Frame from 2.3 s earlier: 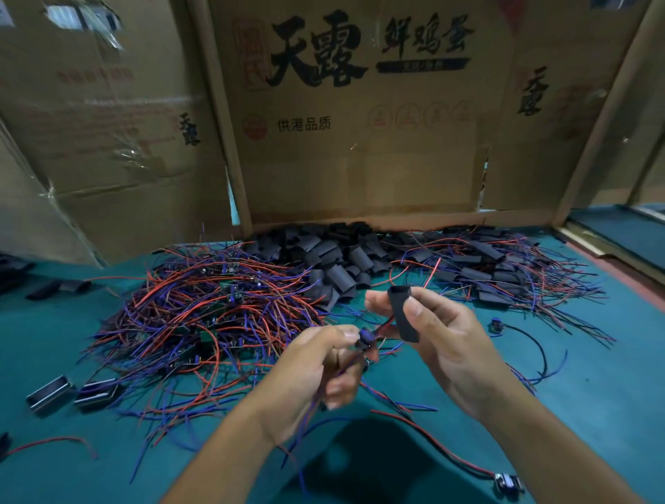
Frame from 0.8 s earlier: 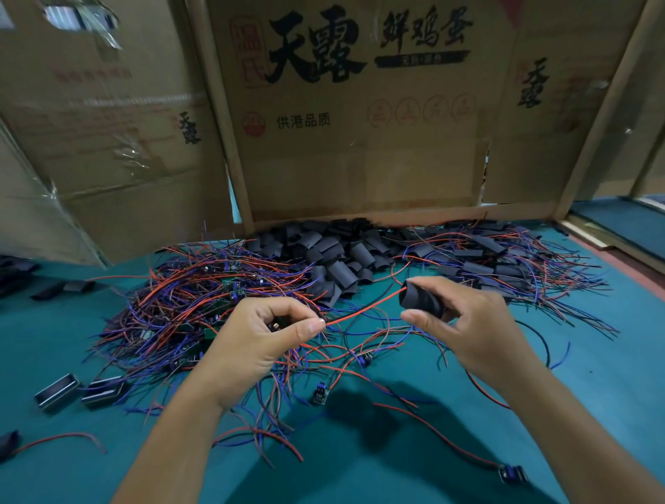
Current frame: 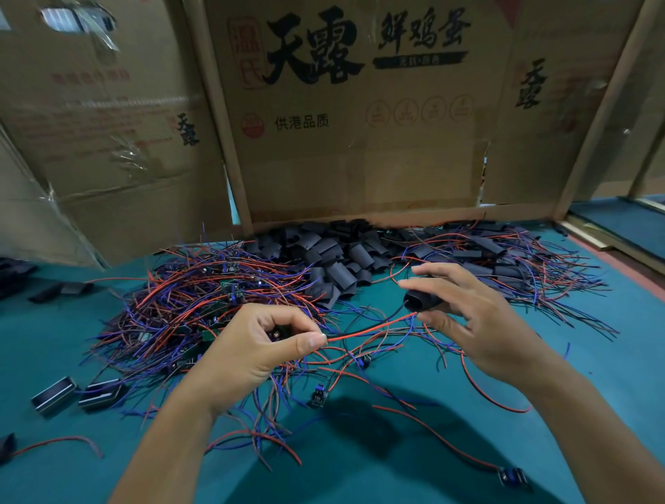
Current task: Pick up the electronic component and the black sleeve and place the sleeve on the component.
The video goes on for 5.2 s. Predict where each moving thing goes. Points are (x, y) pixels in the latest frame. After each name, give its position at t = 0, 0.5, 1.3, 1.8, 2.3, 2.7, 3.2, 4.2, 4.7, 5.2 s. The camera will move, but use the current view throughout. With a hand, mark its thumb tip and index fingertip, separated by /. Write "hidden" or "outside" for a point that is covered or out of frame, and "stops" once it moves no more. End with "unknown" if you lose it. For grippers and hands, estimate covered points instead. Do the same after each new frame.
black sleeve: (421, 299) (416, 306) (391, 326) (389, 332) (384, 336) (389, 343) (379, 347) hidden hidden hidden
small circuit board with wires: (276, 333) (276, 331) (340, 335) (363, 332) (368, 337) (370, 342) (362, 345) hidden hidden hidden
black sleeve: hidden hidden hidden hidden hidden hidden hidden hidden (386, 315) (401, 306)
left hand: (326, 337)/(322, 342) (322, 334)/(320, 340) (356, 345)/(340, 331) (363, 344)/(363, 329) (359, 347)/(381, 341) (349, 347)/(362, 346) (343, 338)/(355, 343) (312, 318)/(299, 342) (245, 311)/(241, 294) (215, 260)/(217, 261)
right hand: (421, 313)/(401, 285) (417, 323)/(391, 290) (374, 339)/(369, 311) (372, 347)/(365, 314) (368, 351)/(361, 318) (375, 349)/(373, 335) (368, 350)/(371, 340) (340, 282)/(346, 268) (383, 319)/(373, 297) (391, 313)/(398, 284)

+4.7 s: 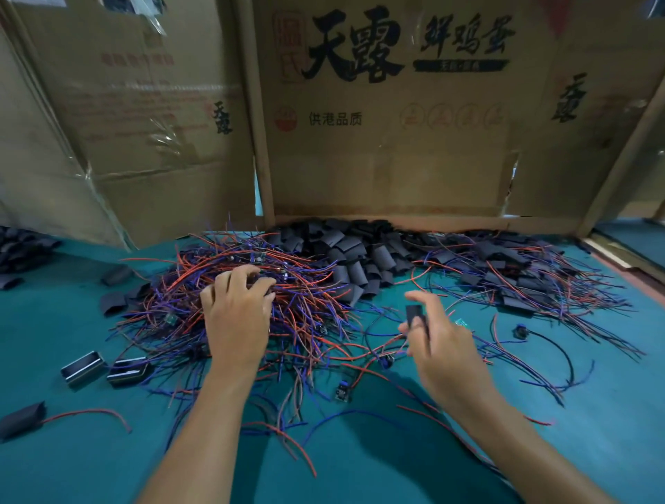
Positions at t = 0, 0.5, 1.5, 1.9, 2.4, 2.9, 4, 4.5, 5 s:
black sleeve: (416, 317) (431, 309) (392, 341) (371, 374) (335, 404) (333, 395) (397, 361) (403, 358) (420, 336)
small circuit board with wires: (255, 279) (253, 272) (283, 300) (284, 301) (274, 297) (273, 298) (273, 296) (363, 345) (349, 337)
left hand: (270, 301)/(267, 284) (255, 248)/(254, 249) (291, 270)/(304, 267) (287, 272)/(299, 272) (271, 269)/(282, 267) (271, 267)/(281, 264) (292, 292)/(278, 291) (391, 340)/(382, 362) (378, 323)/(374, 348)
right hand: (413, 320)/(403, 298) (421, 315)/(429, 287) (398, 359)/(378, 327) (382, 386)/(351, 354) (334, 430)/(327, 386) (329, 423)/(331, 384) (373, 353)/(380, 364) (389, 357)/(391, 361) (390, 355)/(427, 350)

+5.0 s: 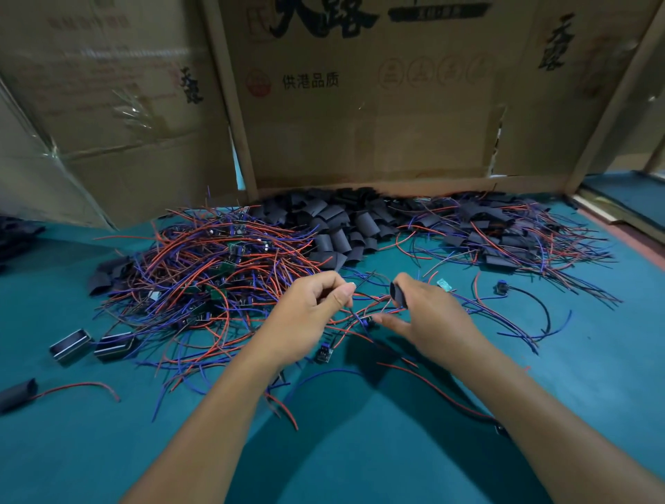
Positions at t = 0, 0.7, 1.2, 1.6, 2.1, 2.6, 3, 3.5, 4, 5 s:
black sleeve: (398, 295) (375, 308) (375, 318) (384, 319) (408, 321) (384, 322) (406, 317) (412, 316) (408, 314) (397, 316)
small circuit board with wires: (324, 299) (342, 305) (301, 319) (300, 317) (325, 340) (366, 323) (381, 315) (382, 311) (385, 309) (377, 316)
left hand: (353, 284)/(349, 308) (365, 294)/(363, 313) (320, 329)/(326, 308) (327, 321)/(328, 316) (345, 336)/(340, 343) (391, 339)/(382, 310) (384, 329)/(379, 314) (384, 322)/(384, 308) (379, 319)/(380, 310) (373, 313)/(379, 315)
right hand: (369, 315)/(404, 308) (353, 317)/(379, 311) (370, 313)/(376, 317) (354, 335)/(385, 325) (386, 327)/(406, 322) (380, 324)/(379, 322) (377, 337)/(382, 319) (388, 333)/(383, 320) (384, 335)/(385, 318) (379, 332)/(362, 304)

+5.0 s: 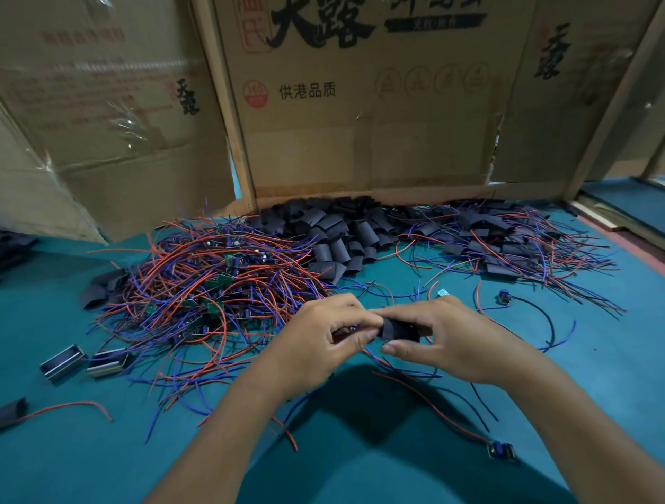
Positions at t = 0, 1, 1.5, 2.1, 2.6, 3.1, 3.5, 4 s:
black sleeve: hidden (356, 254) (357, 276) (391, 299) (402, 291) (422, 275) (419, 289) (411, 290)
small circuit board with wires: hidden hidden hidden (256, 257) (243, 226) (293, 276) (282, 284) (288, 283)
left hand: (374, 328)/(380, 329) (282, 282)/(285, 292) (343, 307)/(329, 265) (240, 260)/(247, 247) (271, 217)/(252, 216) (285, 252)/(305, 267) (270, 250)/(283, 267) (275, 249)/(288, 268)
right hand: (380, 347)/(362, 318) (348, 251)/(380, 260) (357, 264)/(371, 275) (386, 294)/(380, 296) (395, 281)/(393, 283) (414, 290)/(416, 271) (405, 307)/(408, 283) (403, 309)/(397, 279)

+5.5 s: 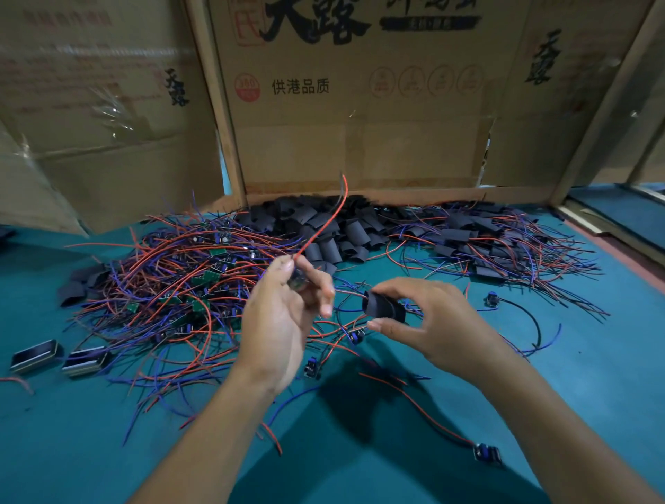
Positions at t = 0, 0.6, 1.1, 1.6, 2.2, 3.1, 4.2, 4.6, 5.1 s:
small circuit board with wires: (298, 279) (336, 290) (356, 291) (356, 294) (353, 307) hidden hidden hidden hidden
left hand: (297, 262)/(308, 270) (347, 285)/(348, 274) (360, 301)/(354, 284) (358, 300)/(353, 292) (358, 310)/(346, 304) (294, 270)/(301, 275) (375, 320)/(374, 307) (370, 323)/(372, 305) (249, 246)/(257, 242)
right hand: (368, 323)/(370, 297) (356, 319)/(363, 290) (365, 312)/(369, 284) (365, 315)/(363, 286) (366, 320)/(359, 297) (371, 235)/(382, 240) (368, 320)/(366, 310) (369, 315)/(361, 311) (378, 297)/(374, 314)

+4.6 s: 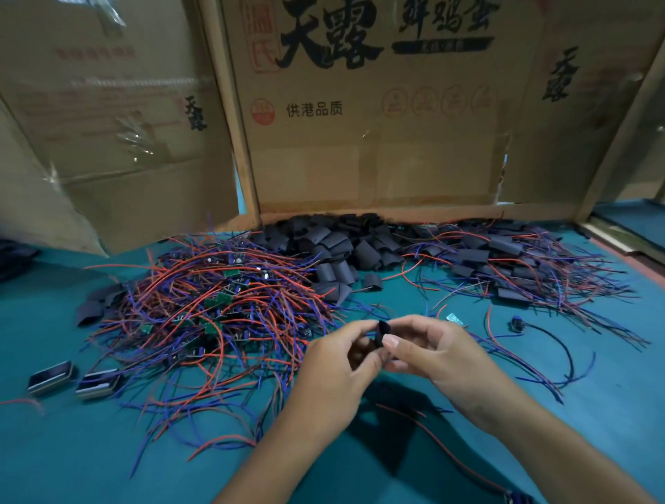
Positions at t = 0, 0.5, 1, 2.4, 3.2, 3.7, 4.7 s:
black sleeve: (381, 333) (399, 331) (398, 333) (407, 327) (392, 336) (343, 388) (375, 396)
small circuit board with wires: hidden hidden (236, 256) (302, 287) (257, 279) (314, 297) hidden
left hand: (387, 351)/(389, 332) (263, 268)/(271, 264) (240, 261)/(236, 250) (295, 290)/(307, 275) (276, 284)/(258, 253) (331, 308)/(323, 275) (376, 344)/(356, 381)
right hand: (386, 342)/(378, 337) (395, 324)/(391, 341) (393, 327)/(389, 342) (401, 321)/(400, 335) (380, 351)/(384, 334) (333, 410)/(335, 380) (368, 416)/(364, 391)

